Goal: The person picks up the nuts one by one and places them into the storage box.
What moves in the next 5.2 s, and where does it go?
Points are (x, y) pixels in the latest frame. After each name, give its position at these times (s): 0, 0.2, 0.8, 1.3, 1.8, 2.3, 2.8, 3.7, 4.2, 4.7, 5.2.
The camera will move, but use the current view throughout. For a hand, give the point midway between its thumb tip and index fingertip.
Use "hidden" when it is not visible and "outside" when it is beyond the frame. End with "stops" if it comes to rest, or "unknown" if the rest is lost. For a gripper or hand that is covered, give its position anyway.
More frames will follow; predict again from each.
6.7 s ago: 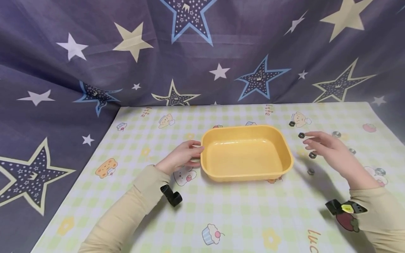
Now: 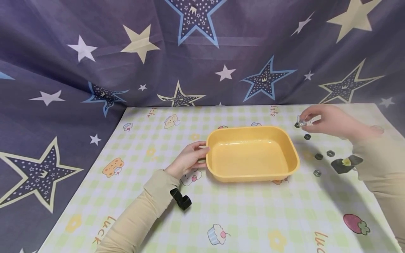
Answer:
silver hex nut: (302, 124) (290, 120) (258, 121) (233, 131) (224, 134) (222, 142) (223, 149) (223, 151) stops
right hand: (295, 124) (283, 121) (252, 122) (228, 132) (219, 137) (218, 145) (219, 151) (219, 152) (219, 152) (219, 153) (218, 150)

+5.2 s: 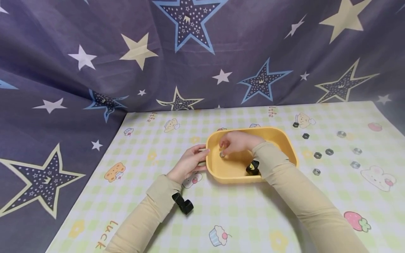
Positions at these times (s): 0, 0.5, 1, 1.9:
right hand: (217, 151) (220, 142) (234, 137) (280, 147)

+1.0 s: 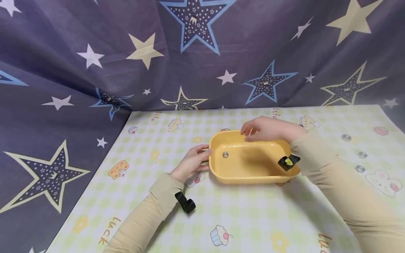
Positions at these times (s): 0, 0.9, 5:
right hand: (238, 138) (284, 149) unknown

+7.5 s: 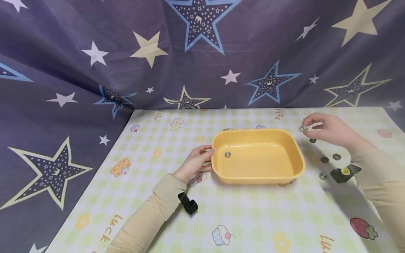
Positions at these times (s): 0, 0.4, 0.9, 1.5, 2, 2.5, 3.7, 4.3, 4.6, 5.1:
silver hex nut: (304, 129) (287, 125) (263, 127) (240, 132) (234, 143) (235, 149) (236, 153) stops
right hand: (297, 130) (281, 127) (258, 128) (235, 134) (231, 145) (232, 150) stops

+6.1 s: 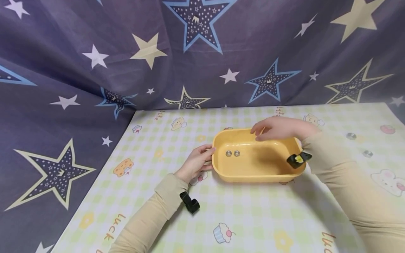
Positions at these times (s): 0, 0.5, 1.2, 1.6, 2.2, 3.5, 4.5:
right hand: (247, 137) (272, 136) (301, 153) (307, 159) (318, 165) (316, 176) (316, 175)

